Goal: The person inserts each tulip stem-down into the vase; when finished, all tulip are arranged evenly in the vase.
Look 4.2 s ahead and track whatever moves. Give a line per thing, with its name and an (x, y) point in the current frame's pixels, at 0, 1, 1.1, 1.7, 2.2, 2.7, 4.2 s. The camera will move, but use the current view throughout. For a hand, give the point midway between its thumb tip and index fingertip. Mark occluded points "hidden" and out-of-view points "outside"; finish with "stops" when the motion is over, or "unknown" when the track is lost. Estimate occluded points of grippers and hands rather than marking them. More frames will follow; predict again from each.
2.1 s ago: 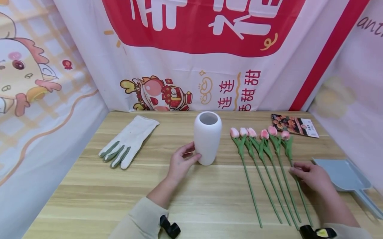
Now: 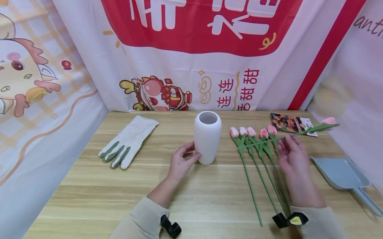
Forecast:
pink tulip with green stem: (290, 135) (281, 108) (279, 108) (274, 93) (258, 86) (229, 90) (199, 105)
right hand: (284, 133) (265, 108) (262, 107) (247, 101) (233, 100) (216, 108) (205, 113)

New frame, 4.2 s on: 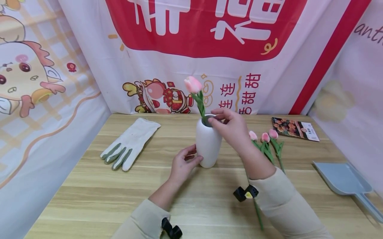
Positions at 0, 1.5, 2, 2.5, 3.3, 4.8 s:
pink tulip with green stem: (282, 168) (282, 168) (282, 168) (282, 168) (288, 168) (293, 141)
right hand: (208, 115) (281, 143) (283, 154) (277, 162) (280, 161) (283, 140)

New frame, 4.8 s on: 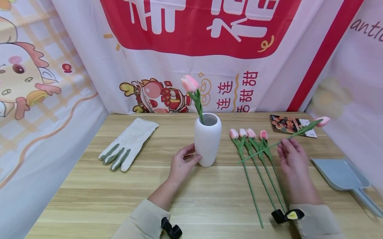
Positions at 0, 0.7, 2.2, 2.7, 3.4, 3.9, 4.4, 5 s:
pink tulip with green stem: (287, 139) (290, 131) (284, 93) (282, 84) (248, 83) (227, 87) (215, 92) (204, 102)
right hand: (281, 137) (284, 129) (267, 95) (259, 92) (229, 100) (215, 107) (209, 111) (205, 113)

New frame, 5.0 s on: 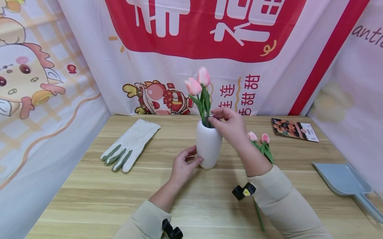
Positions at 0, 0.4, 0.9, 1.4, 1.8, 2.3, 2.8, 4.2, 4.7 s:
pink tulip with green stem: (269, 155) (269, 155) (269, 155) (269, 155) (269, 155) (269, 155) (269, 155) (284, 175) (287, 166)
right hand: (208, 115) (209, 115) (226, 114) (255, 127) (269, 139) (278, 156) (272, 167) (276, 167) (280, 157)

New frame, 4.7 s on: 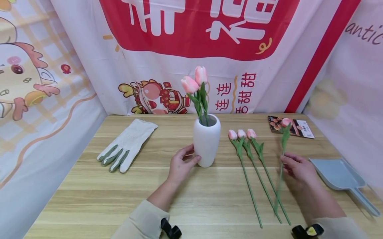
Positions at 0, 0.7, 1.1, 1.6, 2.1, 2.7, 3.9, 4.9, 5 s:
pink tulip with green stem: (282, 161) (281, 149) (285, 144) (291, 135) (296, 118) (296, 98) (280, 86) (234, 87) (231, 88)
right hand: (277, 154) (279, 146) (279, 142) (285, 132) (287, 116) (279, 97) (260, 92) (220, 103) (217, 105)

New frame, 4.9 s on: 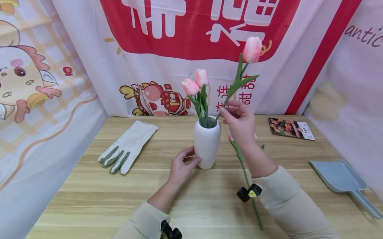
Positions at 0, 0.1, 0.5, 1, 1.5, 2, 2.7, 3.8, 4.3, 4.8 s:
pink tulip with green stem: (234, 89) (231, 90) (220, 94) (216, 97) (213, 108) (218, 110) stops
pink tulip with green stem: (262, 147) (262, 147) (262, 147) (262, 147) (262, 147) (262, 147) (262, 147) (262, 147) (268, 174) (269, 171)
right hand: (220, 105) (218, 107) (212, 112) (209, 113) (210, 114) (226, 113) (257, 133) (262, 166) (261, 169) (265, 166)

